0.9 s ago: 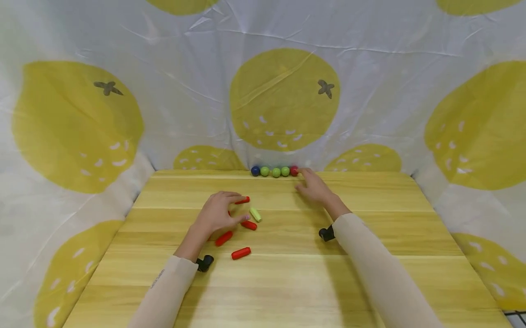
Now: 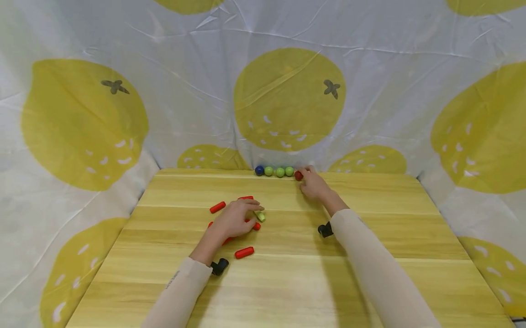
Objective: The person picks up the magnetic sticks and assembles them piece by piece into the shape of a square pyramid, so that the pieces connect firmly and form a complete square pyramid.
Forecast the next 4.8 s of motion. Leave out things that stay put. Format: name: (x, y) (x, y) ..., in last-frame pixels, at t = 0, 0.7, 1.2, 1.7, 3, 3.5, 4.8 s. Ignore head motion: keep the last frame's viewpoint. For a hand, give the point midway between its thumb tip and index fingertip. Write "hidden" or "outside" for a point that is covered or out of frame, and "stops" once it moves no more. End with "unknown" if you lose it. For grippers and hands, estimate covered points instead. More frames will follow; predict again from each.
red magnetic ball: (298, 176) (299, 192) (304, 211) (297, 219) (296, 224) stops
light green magnetic stick: (261, 215) (260, 216) (263, 212) (277, 220) (283, 224) stops
left hand: (253, 215) (255, 214) (257, 213) (270, 221) (265, 222) (252, 217) (255, 179)
right hand: (293, 176) (292, 193) (298, 213) (289, 220) (283, 226) stops

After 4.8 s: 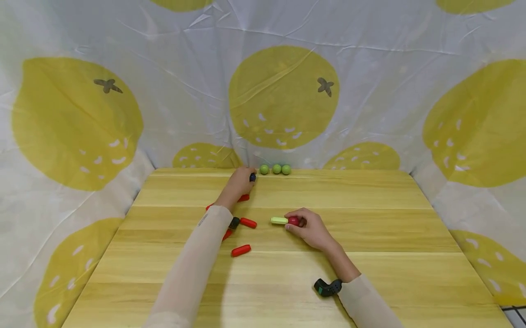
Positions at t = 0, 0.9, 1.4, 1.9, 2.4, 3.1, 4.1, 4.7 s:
red magnetic ball: (293, 221) (294, 219) (294, 219) (296, 240) (297, 246) (295, 247) (291, 252) (294, 253)
blue magnetic ball: (252, 178) (259, 212) (265, 221) (273, 222) (282, 219) (289, 219) stops
light green magnetic stick: (279, 220) (280, 220) (279, 221) (283, 229) (289, 233) (292, 233) (289, 236) (292, 238)
red magnetic stick: (248, 222) (248, 222) hidden hidden hidden (250, 222) (274, 221) (276, 223)
left hand: (251, 177) (256, 216) (264, 224) (271, 226) (258, 221) (247, 226) (270, 224) (273, 225)

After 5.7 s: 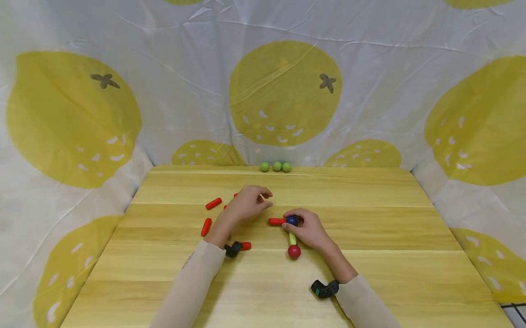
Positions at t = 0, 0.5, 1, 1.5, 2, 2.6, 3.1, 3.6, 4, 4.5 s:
red magnetic ball: (294, 251) (294, 252) (295, 252) (298, 249) (298, 249) (298, 251) (288, 262) (279, 263) (274, 257) (277, 256)
blue magnetic ball: (292, 221) (291, 222) (293, 221) (293, 219) (294, 218) (295, 220) (298, 228) (299, 240) stops
light green magnetic stick: (293, 237) (292, 237) (293, 237) (295, 235) (295, 235) (297, 236) (294, 246) stops
red magnetic stick: (277, 221) (276, 221) (277, 221) (279, 219) (279, 219) (280, 219) (282, 224) (286, 226) (291, 224) (293, 225)
green magnetic ball: (265, 167) (265, 167) (261, 178) (264, 200) (262, 216) (266, 218) (271, 220) (278, 218) (285, 215) (286, 215)
left hand: (267, 201) (261, 169) (259, 179) (261, 201) (258, 219) (262, 221) (267, 222) (268, 218) (248, 197) (242, 202)

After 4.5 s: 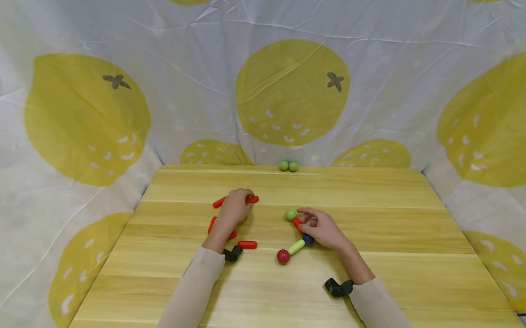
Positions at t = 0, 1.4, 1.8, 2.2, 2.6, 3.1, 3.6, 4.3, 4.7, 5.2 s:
red magnetic ball: (283, 256) (273, 252) (272, 253) (272, 255) (274, 256) (277, 253) stops
blue magnetic ball: (308, 239) (304, 246) (303, 248) (304, 251) (306, 251) (309, 249) stops
red magnetic stick: (298, 225) (301, 231) (302, 233) (302, 236) (304, 237) (306, 235) stops
green magnetic ball: (292, 215) (298, 216) (298, 216) (300, 220) (300, 219) (303, 218) stops
red magnetic stick: (251, 200) (284, 216) (286, 216) (287, 219) (287, 219) (288, 217) stops
green magnetic ball: (284, 166) (284, 166) (284, 166) (284, 166) (284, 166) (284, 166) (284, 166) (284, 166) (282, 169) (277, 183)
left hand: (248, 201) (281, 218) (282, 218) (283, 221) (283, 221) (279, 198) (276, 171) (281, 171) (279, 168) (276, 184)

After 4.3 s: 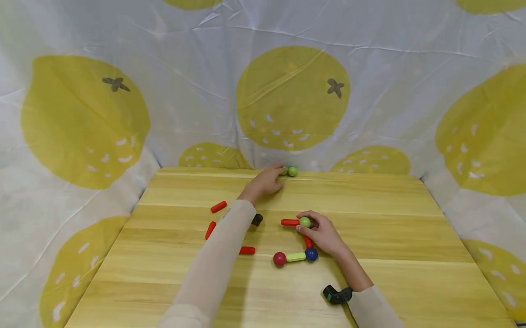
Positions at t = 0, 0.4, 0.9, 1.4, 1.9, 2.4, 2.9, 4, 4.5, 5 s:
red magnetic ball: (279, 259) (280, 260) (280, 259) (280, 258) (280, 260) (275, 261) (271, 262) (271, 246) stops
blue magnetic ball: (311, 254) (311, 255) (311, 254) (312, 253) (312, 255) (307, 262) (304, 271) (297, 266) (299, 264) (303, 261)
light green magnetic stick: (296, 257) (295, 257) (295, 256) (296, 256) (296, 257) (291, 262) (287, 267) (284, 256) stops
red magnetic stick: (308, 240) (308, 240) (308, 239) (309, 239) (308, 240) (308, 246) (308, 254) (307, 253) (307, 250) (307, 246)
green magnetic ball: (305, 222) (305, 223) (305, 222) (305, 221) (304, 222) (307, 227) hidden (315, 243) (312, 236) (310, 229)
red magnetic stick: (290, 222) (290, 222) (290, 222) (291, 221) (289, 223) (292, 226) (294, 229) (302, 227) (300, 226) (297, 223)
green magnetic ball: (284, 170) (282, 174) (276, 188) (271, 217) (273, 224) (278, 224) (282, 226) (293, 219) (288, 220) (283, 219)
red magnetic stick: (233, 216) (233, 216) (233, 216) (233, 216) (233, 216) (233, 216) (233, 216) (240, 212) (269, 229) (276, 234)
left hand: (280, 175) (278, 173) (275, 189) (270, 220) (270, 228) (275, 227) (278, 226) (240, 214) (265, 228) (272, 233)

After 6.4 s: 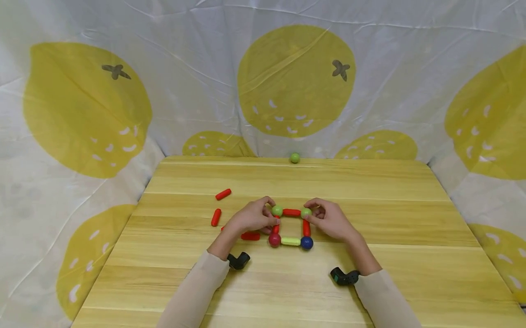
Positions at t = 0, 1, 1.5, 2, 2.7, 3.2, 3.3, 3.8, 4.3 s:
red magnetic ball: (275, 240) (274, 241) (274, 241) (274, 241) (274, 241) (274, 241) (274, 241) (278, 242) (297, 244)
blue magnetic ball: (307, 242) (306, 242) (306, 242) (306, 242) (306, 242) (306, 242) (306, 242) (308, 234) (316, 221)
light green magnetic stick: (290, 241) (290, 241) (290, 241) (290, 241) (290, 241) (290, 241) (290, 241) (293, 237) (307, 232)
red magnetic stick: (307, 228) (305, 227) (305, 227) (305, 227) (305, 227) (305, 227) (305, 227) (302, 220) (305, 211)
green magnetic ball: (307, 213) (305, 213) (305, 213) (305, 213) (305, 213) (305, 213) (305, 213) (298, 208) (295, 202)
red magnetic stick: (251, 236) (251, 236) (252, 236) (258, 224) (272, 233) (273, 235) (273, 235) (278, 237) (299, 238)
left hand: (273, 216) (247, 235) (248, 239) (252, 228) (267, 236) (269, 238) (269, 237) (272, 238) (289, 241)
right hand: (299, 214) (298, 213) (299, 214) (300, 214) (301, 222) (303, 225) (302, 228) (305, 236) (307, 222)

